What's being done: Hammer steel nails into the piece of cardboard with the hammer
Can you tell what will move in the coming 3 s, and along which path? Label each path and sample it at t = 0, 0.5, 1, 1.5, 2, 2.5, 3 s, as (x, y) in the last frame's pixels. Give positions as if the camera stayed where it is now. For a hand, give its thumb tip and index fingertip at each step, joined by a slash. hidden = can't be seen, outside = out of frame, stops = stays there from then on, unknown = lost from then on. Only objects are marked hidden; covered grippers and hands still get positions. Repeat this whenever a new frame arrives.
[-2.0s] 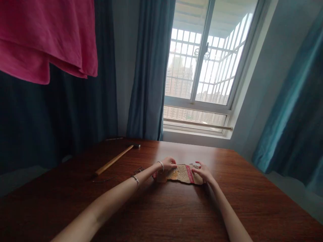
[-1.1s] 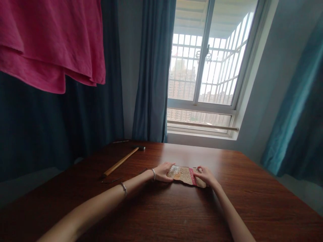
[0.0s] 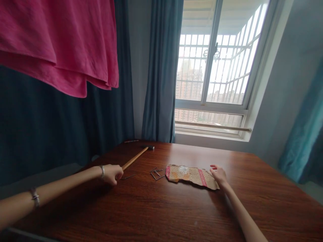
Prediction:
steel nail: (118, 180) (128, 174) (147, 165) (180, 176) (183, 172) (198, 167) (188, 165)
left hand: (115, 182)/(117, 181) (123, 177)/(127, 175) (144, 168)/(145, 169) (177, 179)/(176, 178) (177, 177)/(180, 173) (182, 184)/(184, 164) (184, 184)/(185, 163)
right hand: (212, 169)/(210, 166) (212, 170)/(210, 167) (206, 166)/(204, 164) (181, 173)/(181, 176) (185, 170)/(183, 171) (199, 164)/(198, 164) (189, 164)/(186, 163)

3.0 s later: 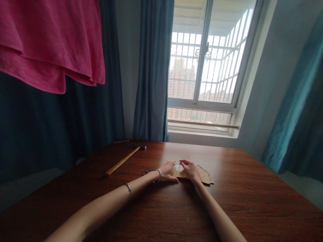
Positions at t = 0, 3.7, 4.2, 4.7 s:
hammer with wooden handle: (126, 159) (129, 154) (131, 151) (166, 171)
left hand: (177, 183)/(177, 162) (178, 166)/(179, 166) stops
right hand: (181, 162)/(179, 162) (130, 159)/(135, 157) (139, 156)/(141, 154) (183, 177)/(188, 179)

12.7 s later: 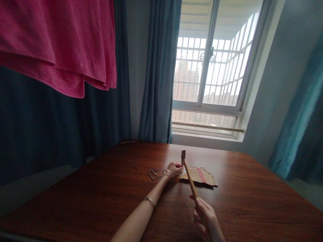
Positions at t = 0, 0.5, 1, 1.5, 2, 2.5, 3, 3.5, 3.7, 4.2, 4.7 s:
hammer with wooden handle: (190, 179) (191, 177) (191, 177) (190, 178) (195, 173) (190, 175) (191, 172) (191, 175) (192, 172) (200, 172) (222, 174)
left hand: (183, 167)/(183, 167) (183, 167)/(183, 167) (183, 167)/(183, 167) (182, 168)/(183, 167) (182, 167)/(184, 167) (183, 167)/(184, 167) (182, 167)/(183, 167) (182, 168)/(183, 168) (182, 168)/(183, 167) (182, 168)/(183, 166) (183, 181)/(184, 161)
right hand: (198, 197)/(191, 197) (197, 197)/(191, 197) (198, 197)/(191, 197) (197, 197)/(191, 196) (199, 189)/(195, 194) (196, 189)/(196, 198) (197, 188)/(196, 196) (198, 188)/(197, 197) (198, 187)/(197, 195) (206, 186)/(204, 192) (225, 187)/(225, 190)

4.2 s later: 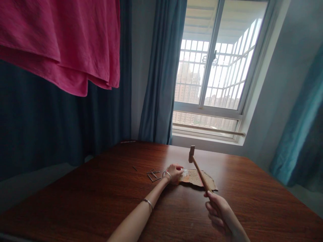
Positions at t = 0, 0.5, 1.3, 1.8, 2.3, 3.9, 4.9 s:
hammer with wooden handle: (201, 176) (224, 179) (226, 181) (224, 182) (225, 184) (227, 186) (227, 186)
steel nail: (134, 168) (134, 168) (134, 168) (134, 168) (134, 168) (133, 170) (189, 158)
left hand: (183, 171)/(184, 169) (183, 184)/(184, 163) (183, 185)/(184, 163) (183, 185)/(184, 163) (164, 162)/(163, 164) (137, 167)/(133, 167) (189, 159)/(188, 161)
right hand: (208, 190)/(205, 197) (227, 192)/(226, 195) (229, 194)/(228, 193) (229, 195)/(228, 194) (230, 196)/(230, 197) (227, 188)/(228, 184) (189, 161)/(187, 159)

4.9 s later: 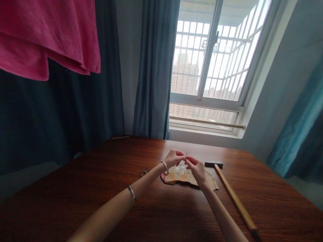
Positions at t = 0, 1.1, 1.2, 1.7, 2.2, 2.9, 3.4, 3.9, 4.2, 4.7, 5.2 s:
hammer with wooden handle: (230, 190) (230, 190) (230, 190) (230, 190) (230, 190) (230, 190) (230, 190) (230, 190) (229, 191) (215, 185) (199, 185)
steel nail: (186, 157) (187, 165) (186, 165) (184, 167) stops
left hand: (186, 157)/(185, 159) (175, 184)/(178, 167) (175, 184)/(178, 167) (177, 185)/(179, 169) (178, 181)/(179, 163) (185, 167)/(184, 166) stops
right hand: (187, 159)/(184, 157) (189, 163)/(187, 164) (188, 163)/(186, 164) (186, 165)/(183, 165) (185, 167)/(182, 167) (185, 168)/(182, 169) (193, 169)/(190, 167) (234, 200)/(237, 199) (232, 197)/(233, 204) (225, 196)/(224, 203) (211, 200)/(208, 201)

